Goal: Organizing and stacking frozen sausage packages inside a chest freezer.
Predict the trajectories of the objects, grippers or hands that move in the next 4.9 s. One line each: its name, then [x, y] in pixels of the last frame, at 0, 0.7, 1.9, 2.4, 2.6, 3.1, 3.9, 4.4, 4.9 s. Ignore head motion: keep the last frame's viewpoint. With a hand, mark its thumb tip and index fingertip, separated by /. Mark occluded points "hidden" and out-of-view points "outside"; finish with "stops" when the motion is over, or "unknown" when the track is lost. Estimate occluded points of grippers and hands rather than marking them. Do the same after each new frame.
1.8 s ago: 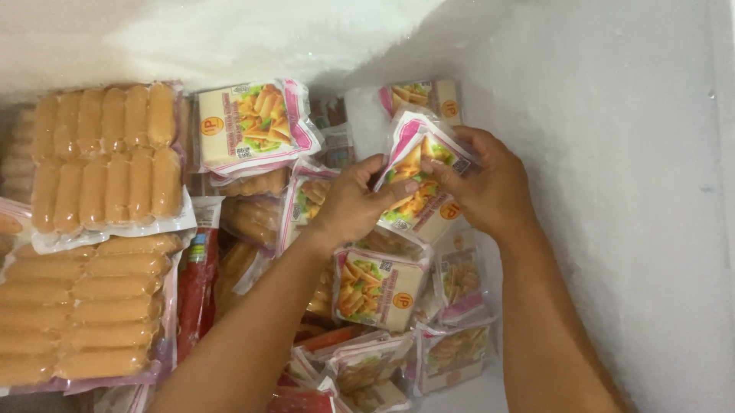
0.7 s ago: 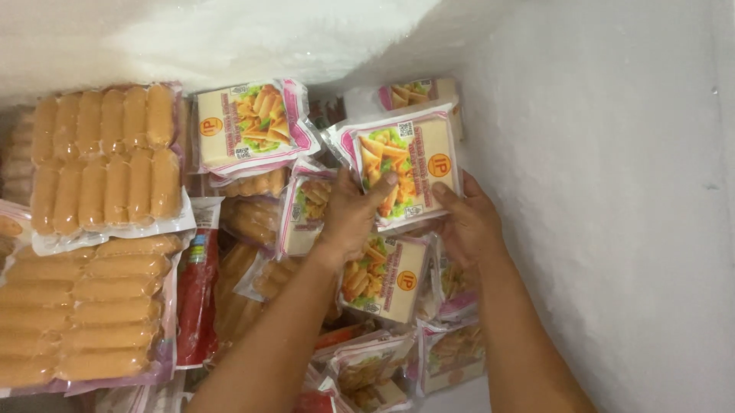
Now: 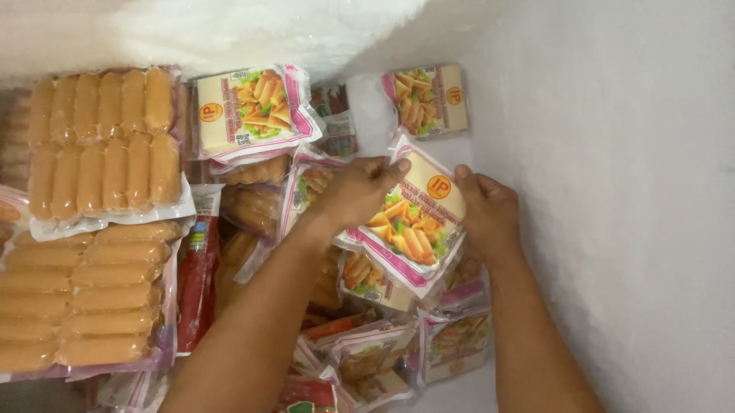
pink-edged IP sausage package: [413, 215] [411, 221] [409, 183] [415, 184] [416, 183] [409, 187] [414, 168] [413, 162] [418, 162]
left hand: [402, 168]/[395, 192] [418, 162]/[413, 164] [384, 117]/[384, 150] [409, 130]/[391, 150] [405, 123]/[397, 138] [388, 113]/[389, 139] [393, 154]/[366, 129] [367, 149]/[370, 127] [412, 159]/[382, 104]
right hand: [464, 171]/[457, 190] [461, 163]/[454, 178] [426, 160]/[451, 150] [474, 140]/[452, 162] [448, 141]/[458, 145] [442, 132]/[444, 150] [469, 152]/[452, 158] [400, 175]/[411, 124] [464, 135]/[449, 151]

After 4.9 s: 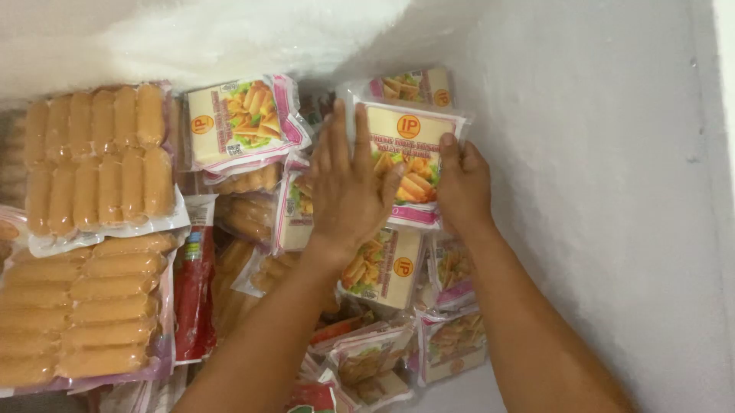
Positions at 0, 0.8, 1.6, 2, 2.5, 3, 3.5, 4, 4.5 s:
pink-edged IP sausage package: [404, 164] [406, 174] [403, 154] [404, 145] [423, 153] [416, 153] [412, 154] [387, 117] [387, 118]
left hand: [397, 161]/[365, 108] [382, 134]/[354, 115] [388, 183]/[367, 150] [384, 171]/[364, 135] [407, 187]/[395, 134] [391, 173]/[376, 146] [393, 216]/[405, 147] [373, 161]/[387, 170] [357, 143]/[359, 135]
right hand: [449, 136]/[435, 152] [464, 152]/[443, 168] [423, 178]/[429, 172] [391, 172]/[426, 132] [433, 177]/[435, 159] [445, 167]/[442, 158] [422, 172]/[430, 153] [400, 148]/[411, 121] [415, 161]/[438, 149]

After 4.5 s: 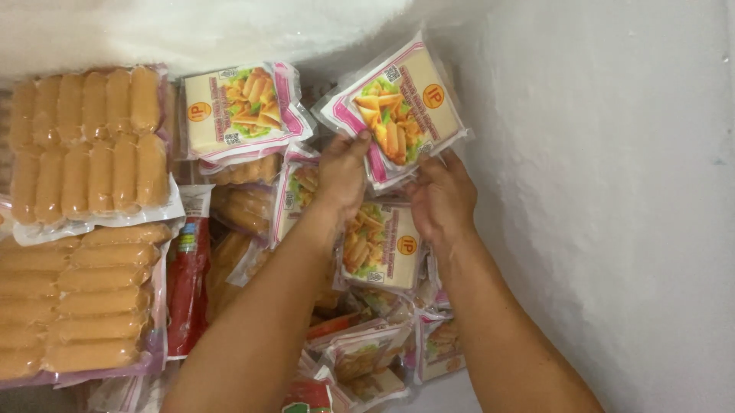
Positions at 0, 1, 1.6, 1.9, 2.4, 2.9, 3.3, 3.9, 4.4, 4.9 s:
pink-edged IP sausage package: [396, 112] [418, 106] [419, 103] [424, 100] [428, 97] [425, 98] [424, 93] [421, 93] [420, 100] [420, 100]
left hand: [365, 138]/[367, 129] [384, 108]/[384, 106] [401, 114]/[356, 88] [404, 112]/[362, 74] [406, 106]/[381, 76] [403, 120]/[360, 82] [400, 152]/[399, 104] [392, 147]/[400, 109] [373, 221]/[380, 192] [375, 247]/[352, 214]
right hand: [424, 158]/[448, 146] [424, 145]/[448, 146] [435, 141]/[436, 141] [440, 138]/[440, 140] [443, 133]/[450, 135] [428, 164]/[448, 128] [423, 179]/[427, 123] [423, 175]/[425, 124] [398, 226]/[416, 186] [396, 248]/[422, 231]

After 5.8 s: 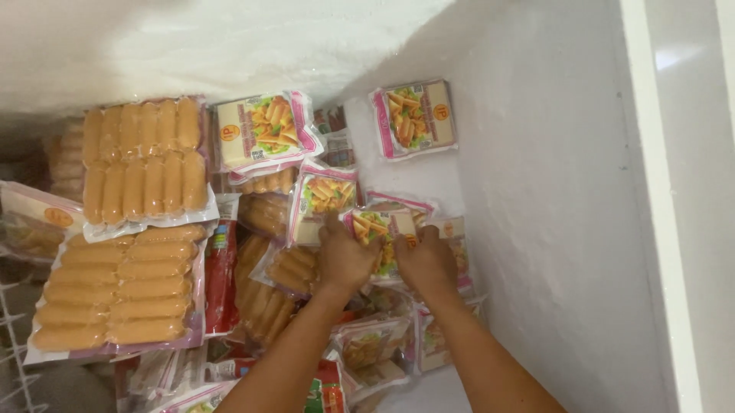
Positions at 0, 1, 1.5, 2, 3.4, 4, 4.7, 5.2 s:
pink-edged IP sausage package: [382, 240] [397, 156] [400, 165] [397, 179] [396, 184] [397, 188] [383, 213] [392, 192]
left hand: [382, 239]/[336, 213] [377, 177]/[369, 168] [384, 199]/[367, 179] [381, 171]/[370, 174] [363, 169]/[367, 173] [362, 175]/[367, 190] [338, 162]/[347, 180] [339, 149]/[347, 165]
right hand: [401, 237]/[420, 239] [407, 176]/[421, 137] [397, 196]/[446, 153] [418, 174]/[432, 175] [419, 169]/[414, 184] [437, 162]/[420, 186] [408, 167]/[415, 187] [374, 197]/[424, 138]

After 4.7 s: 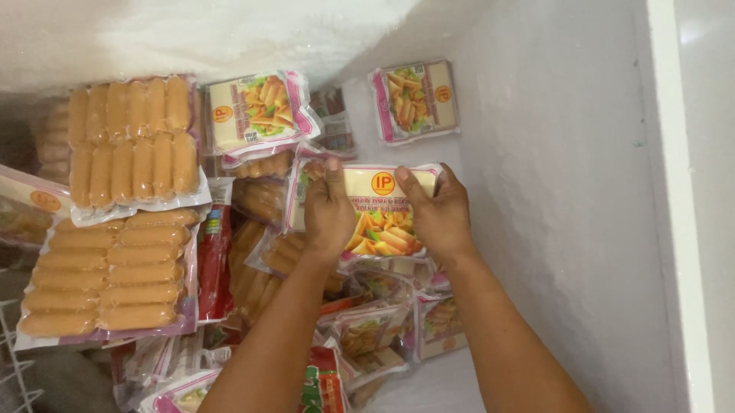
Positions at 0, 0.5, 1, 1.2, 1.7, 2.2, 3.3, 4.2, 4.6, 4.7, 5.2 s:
pink-edged IP sausage package: [381, 213] [391, 192] [398, 187] [396, 185] [391, 179] [386, 176] [390, 189] [407, 184] [407, 186] [410, 183] [428, 161]
left hand: [335, 161]/[345, 179] [336, 148]/[345, 164] [348, 140]/[348, 151] [343, 145]/[360, 154] [335, 132]/[360, 164] [326, 131]/[353, 162] [347, 148]/[360, 188] [430, 210]/[422, 161] [427, 206]/[409, 170] [428, 203]/[408, 171] [415, 182]/[378, 145]
right hand: [407, 166]/[414, 187] [372, 197]/[423, 137] [375, 199]/[393, 181] [372, 197]/[390, 169] [368, 193]/[393, 156] [392, 184]/[447, 141] [418, 164]/[422, 167] [467, 161]/[441, 173] [467, 160]/[439, 172] [470, 159]/[443, 173] [488, 158]/[466, 165]

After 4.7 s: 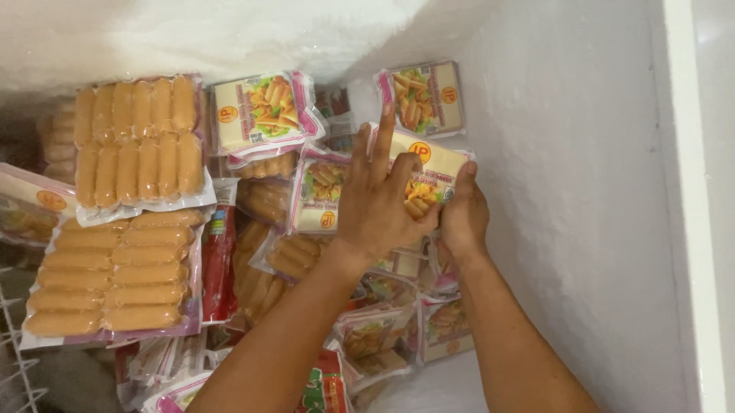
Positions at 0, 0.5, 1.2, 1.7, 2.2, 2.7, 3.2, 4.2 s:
pink-edged IP sausage package: [413, 181] [431, 159] [435, 89] [430, 86] [422, 116] [422, 102] stops
left hand: [431, 202]/[412, 169] [418, 180]/[381, 142] [403, 88]/[384, 81] [402, 102]/[387, 79] [400, 124]/[375, 100] [397, 105]/[379, 86] [397, 114]/[357, 83] [422, 151]/[392, 101]
right hand: [475, 157]/[447, 171] [492, 156]/[470, 163] [464, 132]/[461, 128] [447, 133]/[445, 122] [437, 151]/[444, 149] [429, 146]/[428, 133] [427, 161]/[455, 141] [431, 172]/[433, 121]

